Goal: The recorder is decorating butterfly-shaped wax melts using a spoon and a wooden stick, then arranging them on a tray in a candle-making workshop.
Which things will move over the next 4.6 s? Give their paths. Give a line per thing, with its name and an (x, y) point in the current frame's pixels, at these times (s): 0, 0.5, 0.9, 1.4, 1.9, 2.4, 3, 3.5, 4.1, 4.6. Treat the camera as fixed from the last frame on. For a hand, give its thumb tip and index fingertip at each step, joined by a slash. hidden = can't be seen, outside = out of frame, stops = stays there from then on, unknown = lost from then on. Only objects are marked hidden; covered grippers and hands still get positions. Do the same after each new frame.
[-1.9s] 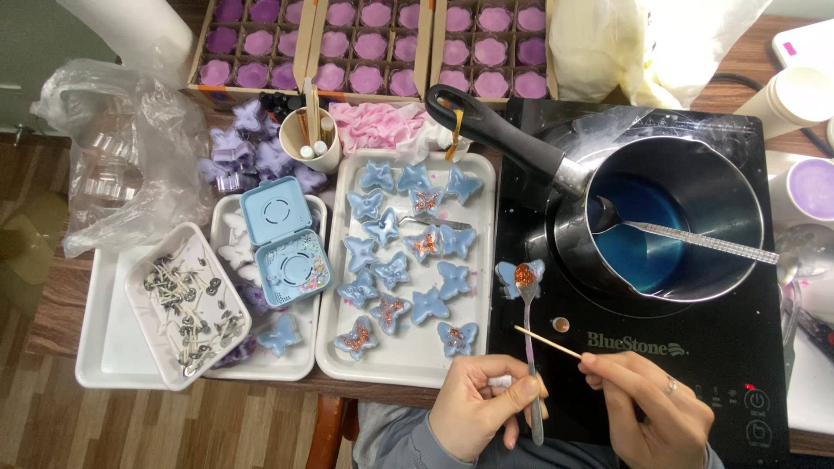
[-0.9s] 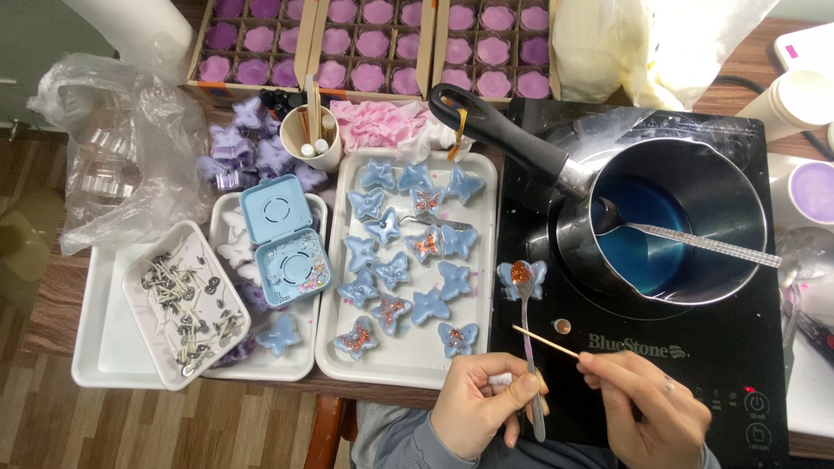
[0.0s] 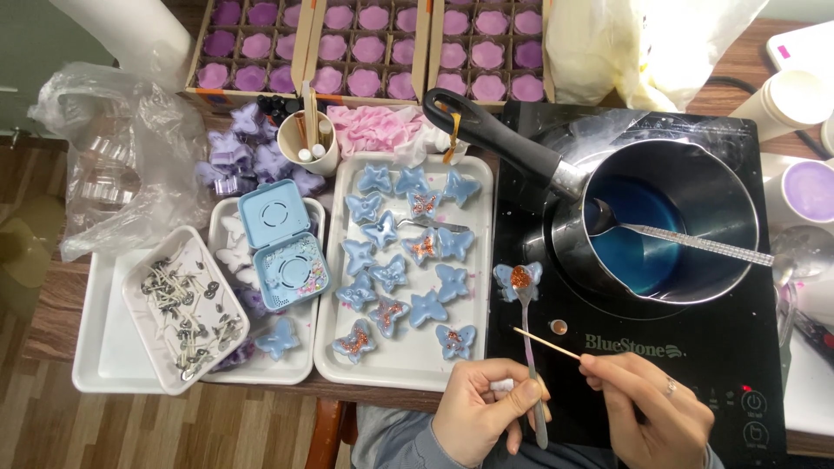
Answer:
flat wooden stick: (562, 350) (566, 353) (571, 355) (577, 352) (580, 351) (578, 355) (581, 352) (586, 353) (582, 352) (568, 361)
right hand: (606, 363)/(594, 355) (611, 365)/(599, 357) (619, 369)/(605, 362) (627, 367)/(612, 360) (624, 364)/(612, 356) (625, 367)/(612, 359) (627, 366)/(614, 356) (633, 365)/(622, 357) (628, 365)/(617, 355) (614, 373)/(599, 360)

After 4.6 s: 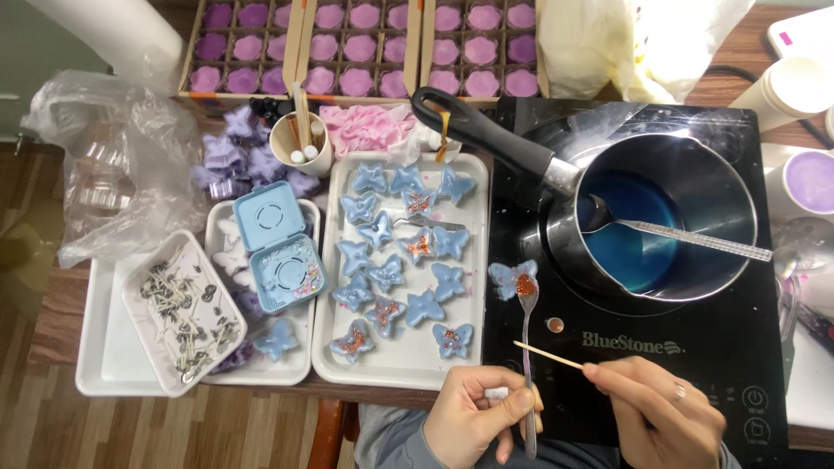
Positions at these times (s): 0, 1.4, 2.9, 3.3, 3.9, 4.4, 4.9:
long metal spoon with glitter: (526, 362) (538, 349) (535, 367) (534, 367) (541, 338) (550, 337) (572, 328)
flat wooden stick: (564, 361) (582, 352) (581, 366) (608, 361) (602, 359) (603, 358) (630, 355)
left hand: (529, 392)/(538, 407) (541, 379)/(547, 395) (536, 398)/(546, 412) (537, 402)/(545, 411) (555, 377)/(559, 385) (570, 377)/(563, 383) (524, 347)/(507, 318)
right hand: (611, 372)/(595, 359) (629, 367)/(615, 357) (630, 377)/(614, 365) (648, 379)/(635, 372) (584, 405)/(599, 376) (584, 402)/(605, 380) (606, 396)/(632, 380)

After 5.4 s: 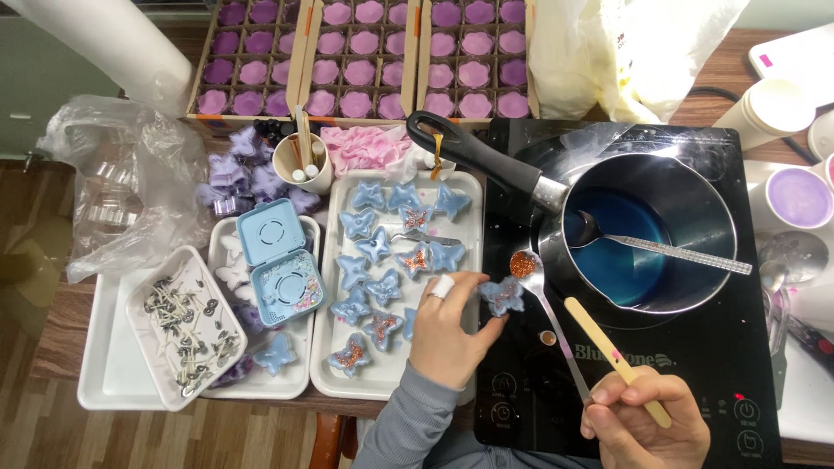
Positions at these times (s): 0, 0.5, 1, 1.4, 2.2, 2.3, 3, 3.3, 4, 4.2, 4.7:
long metal spoon with glitter: (562, 339) (523, 342) (514, 345) (513, 345) (514, 342) (515, 342) (520, 344) (538, 336) (571, 339) (573, 344) (559, 363)
flat wooden stick: (618, 362) (578, 360) (567, 363) (566, 363) (569, 361) (569, 361) (575, 362) (598, 360) (630, 367) (631, 373) (617, 390)
blue butterfly wax melt: (502, 296) (409, 330) (403, 368) (408, 365) hidden hidden hidden hidden (406, 361) stops
blue butterfly wax melt: (410, 323) (410, 323) (410, 323) (410, 323) (425, 323) (427, 323) (424, 319) (462, 315) (519, 300) (515, 294) (515, 294)
left hand: (499, 318)/(484, 280) (412, 359)/(385, 323) (406, 391)/(383, 354) (416, 389)/(388, 356) (426, 336)/(411, 307) (430, 335)/(414, 306) (421, 333)/(408, 313) (459, 329)/(443, 302) (524, 318)/(506, 278) (555, 390)/(556, 371) (583, 399)/(586, 410)
right hand: (600, 404)/(623, 387) (564, 401)/(584, 386) (556, 406)/(573, 394) (556, 404)/(572, 392) (557, 401)/(577, 387) (557, 401)/(575, 385) (564, 403)/(583, 388) (582, 401)/(606, 386) (610, 402)/(635, 391) (610, 404)/(635, 394) (599, 425)/(621, 407)

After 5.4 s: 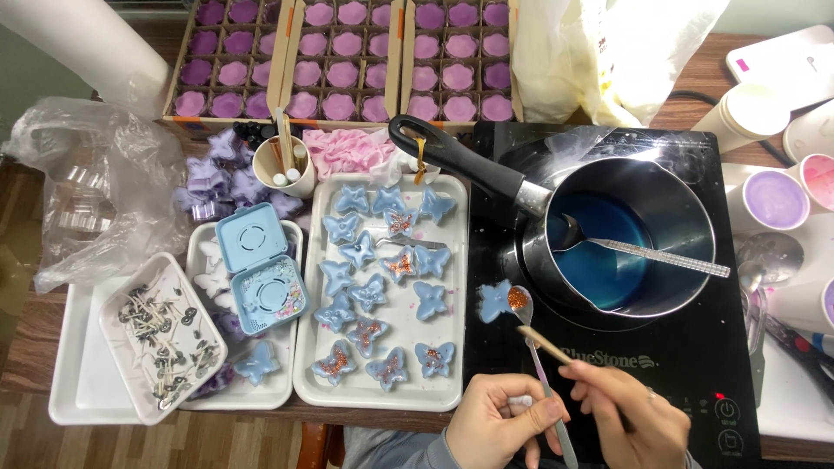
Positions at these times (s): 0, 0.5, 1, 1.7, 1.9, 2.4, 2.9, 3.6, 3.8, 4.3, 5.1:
long metal spoon with glitter: (541, 373) (538, 371) (538, 370) (540, 379) (540, 379) (538, 377) (527, 365) (527, 369) (526, 371) (518, 378) (512, 387)
flat wooden stick: (564, 360) (564, 358) (569, 358) (578, 361) (579, 362) (572, 359) (564, 355) (567, 366) (565, 368) (554, 374) (550, 378)
left hand: (554, 403)/(561, 418) (551, 400)/(557, 418) (551, 400)/(554, 417) (552, 410)/(553, 428) (552, 412)/(553, 430) (548, 407)/(548, 424) (539, 393)/(539, 410) (538, 397)/(541, 414) (536, 402)/(538, 419) (528, 411)/(528, 428) (521, 418)/(521, 437)
right hand: (596, 379)/(584, 358) (601, 377)/(585, 360) (607, 376)/(593, 359) (616, 378)/(603, 360) (616, 376)/(604, 363) (607, 375)/(596, 360) (598, 372)/(584, 357) (604, 377)/(592, 365) (601, 378)/(588, 367) (595, 384)/(578, 374) (589, 388)/(573, 376)

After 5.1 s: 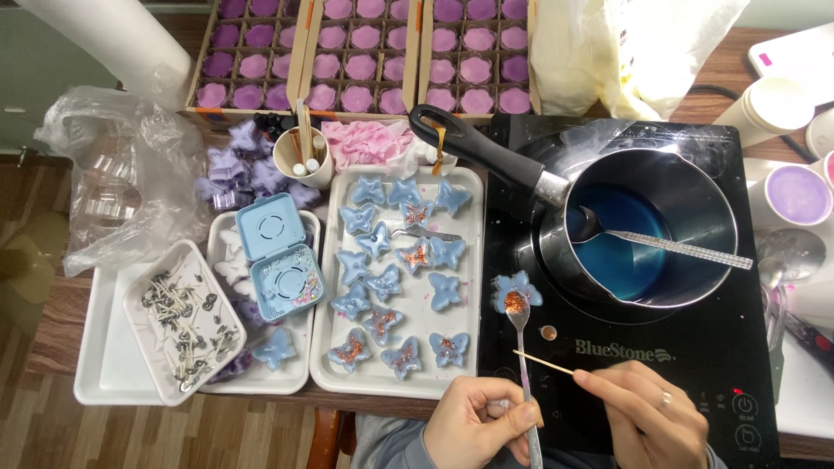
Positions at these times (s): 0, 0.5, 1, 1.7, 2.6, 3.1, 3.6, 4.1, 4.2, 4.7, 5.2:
long metal spoon with glitter: (525, 378) (526, 374) (528, 374) (527, 378) (526, 374) (527, 366) (523, 361) (528, 360) (529, 361) stops
flat wooden stick: (563, 370) (572, 369) (571, 366) (568, 361) (574, 357) (567, 352) (566, 352) (568, 347) stops
left hand: (534, 408)/(534, 427) (535, 407)/(536, 424) (538, 407)/(538, 426) (535, 409)/(535, 430) (535, 404)/(535, 423) (533, 388)/(533, 408) (532, 384)/(532, 404) (537, 386)/(537, 405) stops
right hand: (603, 381)/(587, 368) (612, 379)/(596, 366) (610, 376)/(591, 365) (608, 375)/(590, 360) (614, 373)/(596, 360) (604, 370)/(586, 352) (604, 368)/(588, 354) (604, 362)/(589, 346) (614, 366)/(598, 352) (612, 362)/(597, 347) (611, 361)/(595, 345)

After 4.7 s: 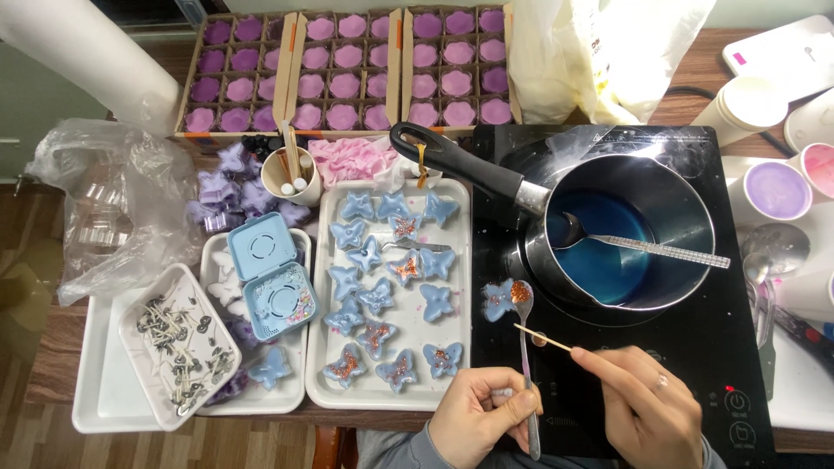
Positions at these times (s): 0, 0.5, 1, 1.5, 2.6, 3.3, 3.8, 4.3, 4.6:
long metal spoon with glitter: (525, 367) (525, 362) (526, 365) (526, 371) (532, 381) (522, 383) (516, 384) (511, 387) (510, 387)
flat wooden stick: (563, 347) (562, 346) (572, 351) (572, 358) (574, 361) (558, 365) (550, 373) (542, 376) (541, 379)
left hand: (534, 395)/(536, 411) (532, 389)/(533, 407) (532, 395)/(534, 413) (533, 403)/(534, 422) (536, 413)/(535, 432) (525, 412)/(526, 433) (521, 417)/(520, 436) stops
right hand: (601, 363)/(585, 348) (600, 361)/(583, 346) (614, 367)/(595, 351) (616, 371)/(597, 359) (619, 376)/(595, 360) (597, 378)/(577, 364) (595, 381)/(572, 368) (582, 385)/(563, 372) (582, 390)/(562, 376)

